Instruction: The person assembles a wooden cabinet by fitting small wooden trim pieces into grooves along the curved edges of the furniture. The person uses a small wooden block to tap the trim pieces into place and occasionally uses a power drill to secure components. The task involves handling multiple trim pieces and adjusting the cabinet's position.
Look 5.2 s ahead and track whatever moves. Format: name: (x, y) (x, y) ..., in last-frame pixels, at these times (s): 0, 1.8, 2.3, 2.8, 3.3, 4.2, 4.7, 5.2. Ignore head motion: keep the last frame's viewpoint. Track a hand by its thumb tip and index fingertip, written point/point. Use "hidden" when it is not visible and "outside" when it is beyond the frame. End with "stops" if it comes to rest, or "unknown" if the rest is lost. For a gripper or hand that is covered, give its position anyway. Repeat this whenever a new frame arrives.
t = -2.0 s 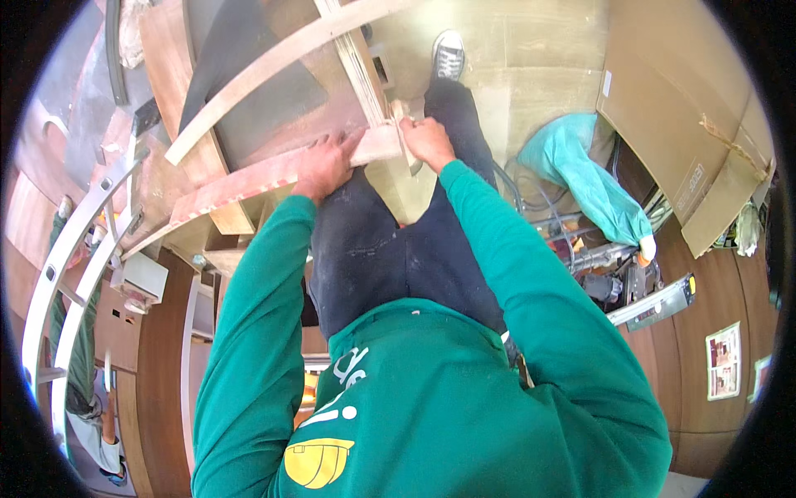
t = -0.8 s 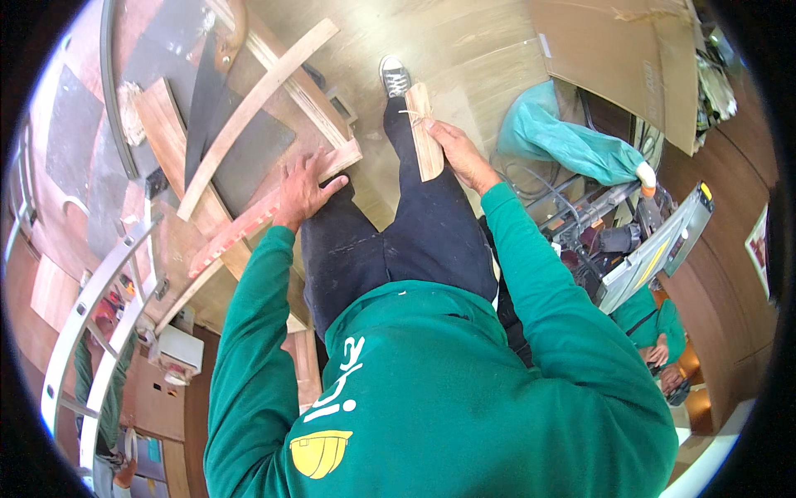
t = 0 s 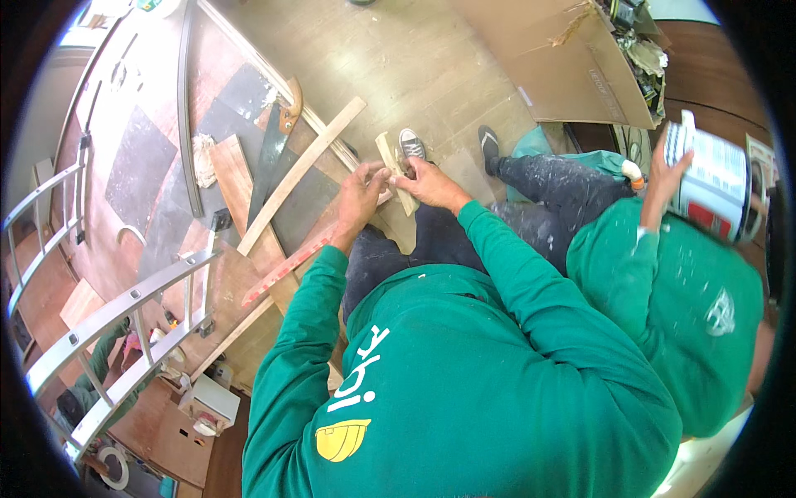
small wooden hand plane: (397, 173) (407, 189) (394, 186) (366, 170) (366, 222) (480, 241) (489, 257) (412, 294)
left hand: (385, 171)/(385, 168) (396, 168)/(395, 148) (365, 150)/(379, 135) (365, 170)/(343, 135) (363, 227)/(329, 185) (478, 298)/(504, 282) (470, 260)/(459, 195) (402, 283)/(409, 254)
right hand: (392, 182)/(404, 170) (415, 199)/(406, 184) (442, 155)/(429, 163) (394, 191)/(394, 175) (389, 201)/(386, 200) (475, 227)/(452, 232) (481, 271)/(470, 276) (402, 329)/(400, 327)

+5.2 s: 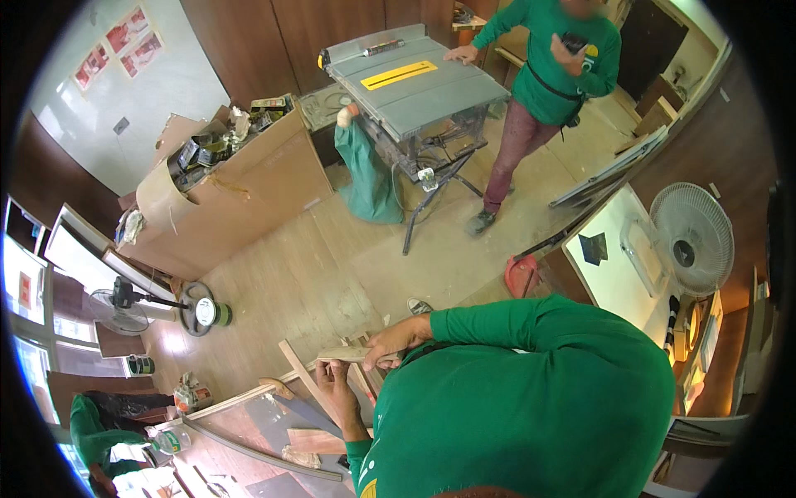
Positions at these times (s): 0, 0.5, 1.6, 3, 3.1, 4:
small wooden hand plane: (347, 355) (355, 356) (368, 389) (372, 392) (373, 390) (382, 355)
left hand: (334, 360)/(328, 349) (335, 366)/(336, 355) (343, 405)/(344, 395) (355, 401)/(357, 396) (358, 397)/(361, 394) (367, 359)/(372, 363)
right hand: (364, 370)/(376, 369) (373, 372)/(387, 369) (389, 400)/(396, 388) (394, 395)/(388, 380) (395, 395)/(389, 379) (404, 354)/(388, 345)

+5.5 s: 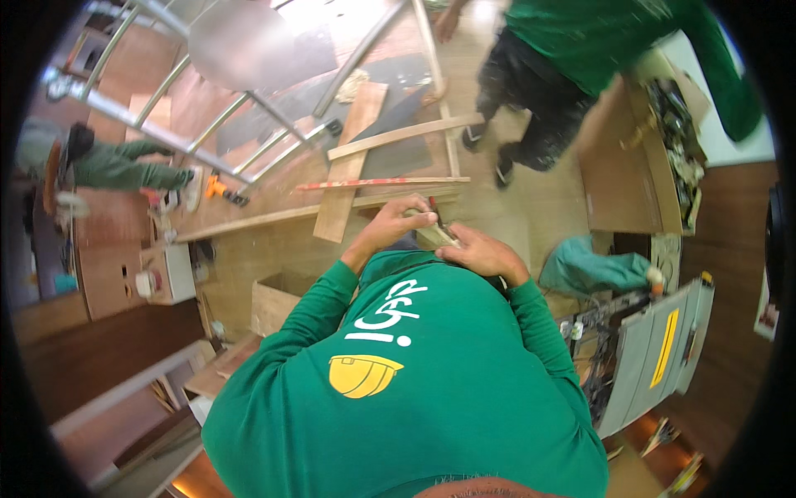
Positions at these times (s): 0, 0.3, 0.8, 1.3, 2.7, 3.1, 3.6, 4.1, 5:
small wooden hand plane: (432, 232) (423, 218) (406, 177) (467, 177) (481, 208) (479, 204) (475, 194) stops
wooden trim strip with red-marked edge: (382, 182) (382, 182) (382, 182) (377, 188) (379, 183) (389, 197) (397, 195) stops
left hand: (433, 219)/(429, 221) (409, 209)/(409, 209) (370, 168)/(379, 168) (437, 200)/(436, 175) (412, 183)/(417, 176) (438, 201)/(448, 188) (452, 197)/(452, 187) (444, 200)/(452, 191) (444, 201)/(451, 194)
right hand: (439, 254)/(449, 244) (418, 236)/(431, 226) (409, 196)/(413, 196) (467, 176)/(460, 184) (484, 206)/(472, 215) (482, 199)/(471, 211) (476, 193)/(468, 205) stops

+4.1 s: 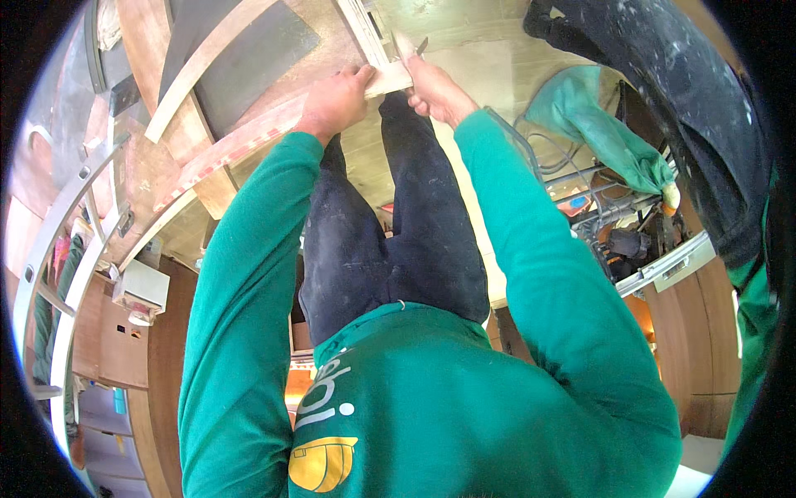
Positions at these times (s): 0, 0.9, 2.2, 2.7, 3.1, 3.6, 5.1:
small wooden hand plane: (408, 62) (411, 65) (412, 71) (410, 66) (411, 69) (410, 66) (412, 78)
right hand: (408, 58)/(402, 81) (414, 63)/(407, 89) (420, 73)/(414, 100) (413, 65)/(407, 90) (418, 72)/(409, 97) (413, 66)/(407, 91) (417, 84)/(410, 116)

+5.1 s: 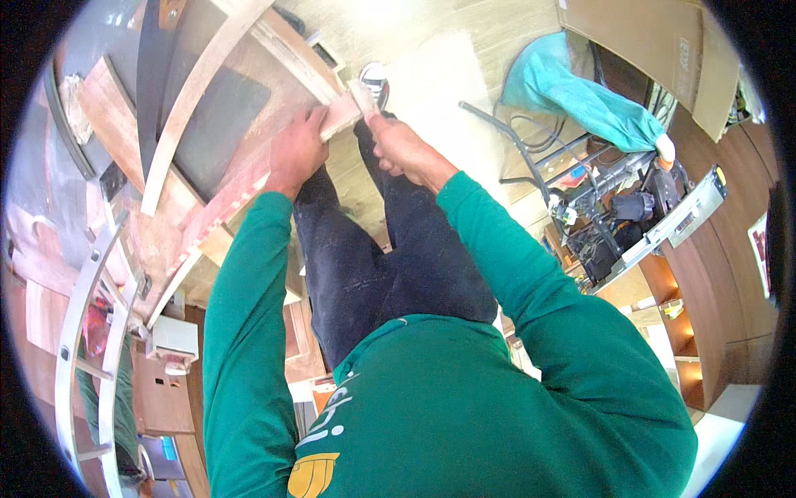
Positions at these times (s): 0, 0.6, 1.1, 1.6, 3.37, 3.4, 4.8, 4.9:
small wooden hand plane: (367, 106) (360, 94) (360, 90) (356, 86) (358, 88) (357, 86) (356, 83) (352, 76)
right hand: (373, 110)/(374, 143) (365, 103)/(364, 130) (363, 98)/(362, 123) (361, 90)/(361, 119) (360, 90)/(360, 116) (359, 89)/(359, 115) (357, 82)/(357, 106) (351, 73)/(352, 95)

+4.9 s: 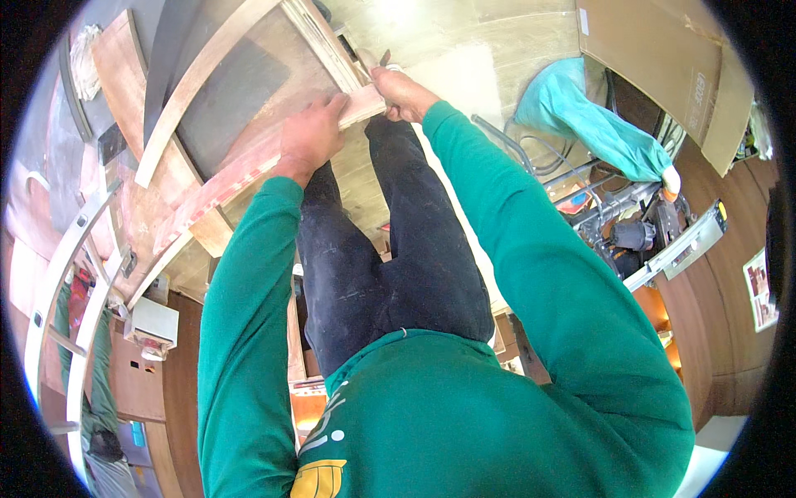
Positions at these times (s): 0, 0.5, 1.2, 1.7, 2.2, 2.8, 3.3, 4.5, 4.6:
small wooden hand plane: (372, 70) (423, 96) (483, 195) (458, 212) (442, 241) (457, 237) (437, 277) (391, 118) (386, 115)
wooden trim strip with red-marked edge: (264, 152) (265, 158) (275, 166) (269, 166) (256, 194) (259, 184) (265, 185) (268, 180) (268, 180)
left hand: (337, 124)/(342, 98) (347, 128)/(343, 96) (375, 116)/(338, 72) (339, 48)/(327, 57) (326, 129)/(319, 113) (366, 106)/(364, 78) (357, 88)/(347, 81) (345, 130)/(342, 99) (345, 134)/(342, 102)
right hand: (371, 66)/(369, 89) (438, 93)/(416, 115) (465, 221)/(464, 178) (444, 242)/(438, 206) (419, 265)/(421, 232) (429, 253)/(439, 223) (438, 299)/(431, 268) (396, 129)/(389, 110) (386, 124)/(379, 102)

